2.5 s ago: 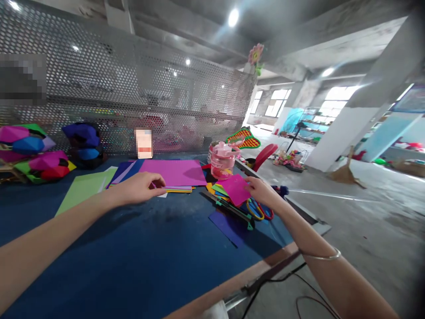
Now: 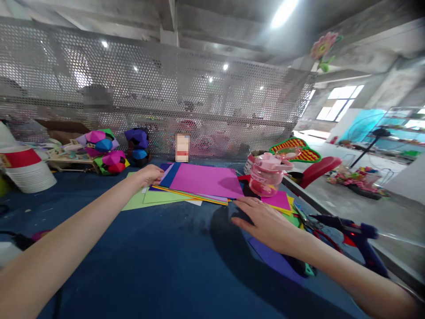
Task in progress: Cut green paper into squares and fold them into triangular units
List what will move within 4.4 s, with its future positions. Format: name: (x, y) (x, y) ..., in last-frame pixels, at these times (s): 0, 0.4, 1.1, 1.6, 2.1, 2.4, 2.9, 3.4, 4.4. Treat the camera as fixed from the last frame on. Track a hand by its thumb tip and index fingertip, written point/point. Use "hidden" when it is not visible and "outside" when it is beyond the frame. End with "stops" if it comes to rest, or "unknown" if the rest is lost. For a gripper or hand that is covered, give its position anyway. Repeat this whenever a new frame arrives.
left hand: (172, 172)/(169, 172) (176, 169)/(174, 170) (168, 164)/(166, 164) unknown
right hand: (233, 218)/(232, 204) (192, 195)/(193, 185) (185, 176)/(187, 172) (188, 181)/(183, 167) (180, 191)/(181, 184) stops

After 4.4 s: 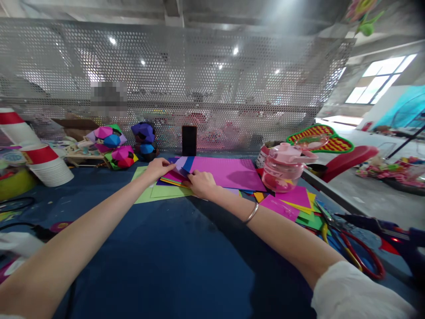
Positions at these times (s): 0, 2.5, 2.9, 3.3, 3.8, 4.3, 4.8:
stack of colored paper sheets: (216, 175) (207, 177) (206, 176) (209, 175) stops
left hand: (173, 164)/(171, 163) (177, 167)/(174, 165) (175, 169)/(172, 167) (172, 172)/(169, 171) (171, 173)/(168, 173) (172, 178)/(171, 179) (173, 181)/(173, 180)
right hand: (187, 186)/(189, 179) (192, 144)/(195, 140) unknown

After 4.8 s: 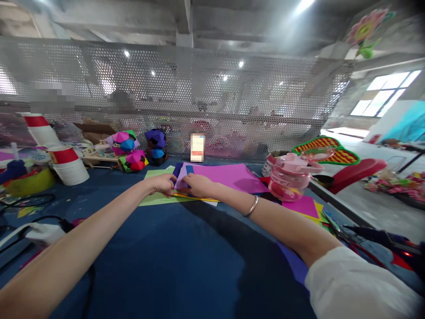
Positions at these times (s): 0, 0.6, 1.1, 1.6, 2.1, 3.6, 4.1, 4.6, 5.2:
orange and yellow paper sheets: hidden hidden hidden hidden hidden (186, 189) (192, 199) (193, 201) (203, 200)
left hand: (182, 186)/(181, 185) (182, 181)/(180, 181) (183, 177)/(180, 178) (181, 174)/(179, 175) (171, 168)/(168, 170) unknown
right hand: (182, 191)/(182, 184) (182, 191)/(182, 184) (181, 190)/(181, 182) (181, 188)/(183, 180) (184, 192)/(184, 185) (188, 189)/(189, 183) (186, 192)/(187, 186) (200, 209)/(200, 205) (209, 204)/(208, 207)

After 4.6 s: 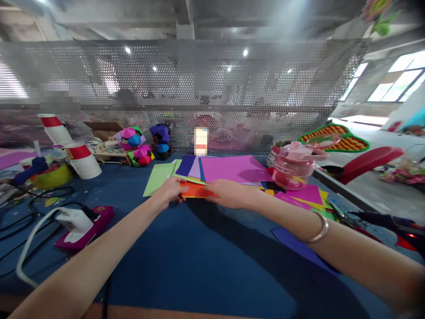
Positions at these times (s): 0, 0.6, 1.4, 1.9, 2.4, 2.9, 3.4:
orange and yellow paper sheets: (198, 191) (208, 190) (210, 190) (199, 187) (214, 160) (220, 146) (214, 176)
white paper sheet: (216, 193) (216, 193) (216, 193) (216, 193) (215, 200) (215, 207) (211, 216)
left hand: (191, 182)/(188, 182) (185, 185)/(182, 181) (186, 185)/(175, 177) (177, 184)/(183, 180) unknown
right hand: (205, 198)/(205, 195) (213, 193)/(212, 196) (214, 191)/(213, 196) (220, 186)/(211, 186) (248, 152)/(236, 149) (231, 149)/(221, 149) (209, 193)/(209, 191)

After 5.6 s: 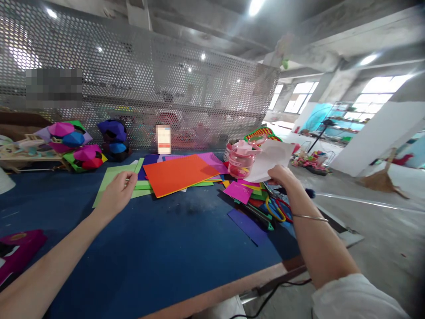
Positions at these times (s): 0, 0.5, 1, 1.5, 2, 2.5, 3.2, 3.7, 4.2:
left hand: (136, 176)/(136, 178) (137, 177)/(136, 179) (141, 180)/(140, 182) (143, 187)/(145, 184) (145, 183)/(152, 184) (165, 204)/(168, 181) (165, 197)/(162, 178) (159, 182)/(157, 182) (143, 179)/(145, 183)

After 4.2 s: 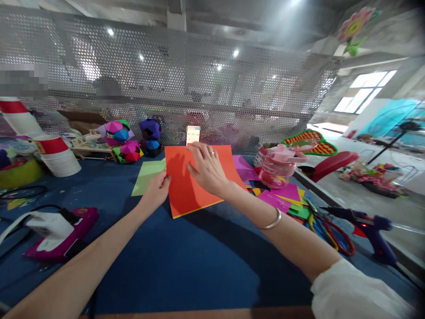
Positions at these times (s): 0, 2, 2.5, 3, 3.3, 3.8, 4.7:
orange and yellow paper sheets: (201, 179) (205, 191) (204, 191) (201, 192) (205, 197) (209, 181) (213, 187)
left hand: (174, 177)/(175, 180) (165, 173)/(162, 182) (150, 246)/(148, 263) (163, 290)/(173, 293) (189, 206)/(187, 207) (173, 169)/(175, 176) (180, 192)/(180, 175)
right hand: (188, 164)/(185, 151) (176, 171)/(178, 165) (183, 170)/(184, 164) (197, 173)/(198, 167) (205, 172)/(207, 166) (215, 154)/(217, 149) unknown

